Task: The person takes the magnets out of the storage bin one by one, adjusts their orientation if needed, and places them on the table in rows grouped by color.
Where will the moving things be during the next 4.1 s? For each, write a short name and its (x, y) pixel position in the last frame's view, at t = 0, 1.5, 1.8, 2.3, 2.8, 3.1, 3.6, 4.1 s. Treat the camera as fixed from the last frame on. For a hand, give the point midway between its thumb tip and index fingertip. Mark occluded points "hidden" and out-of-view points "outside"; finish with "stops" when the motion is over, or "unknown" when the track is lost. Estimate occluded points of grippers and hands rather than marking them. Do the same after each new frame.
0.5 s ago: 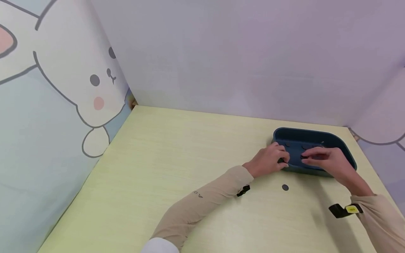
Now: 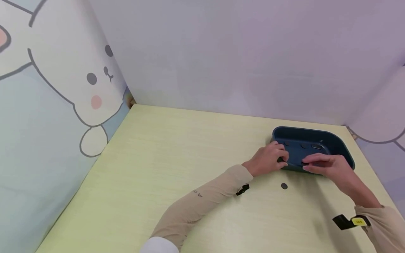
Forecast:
dark round magnet: (304, 164) (298, 181) (296, 182) (294, 185) (297, 187) (296, 189) stops
right hand: (308, 166) (302, 184) (301, 185) (298, 188) (301, 191) (300, 193) (297, 194) (296, 195)

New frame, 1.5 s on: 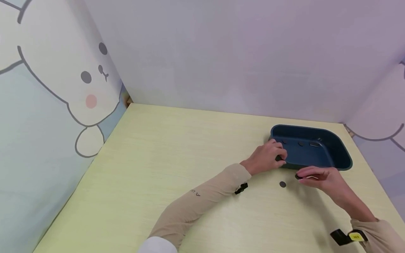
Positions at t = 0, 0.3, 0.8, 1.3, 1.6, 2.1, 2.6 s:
dark round magnet: (298, 176) (296, 178) (294, 181) (296, 183) (295, 185) stops
right hand: (302, 180) (301, 181) (298, 184) (301, 187) (300, 189) (297, 190) (296, 191)

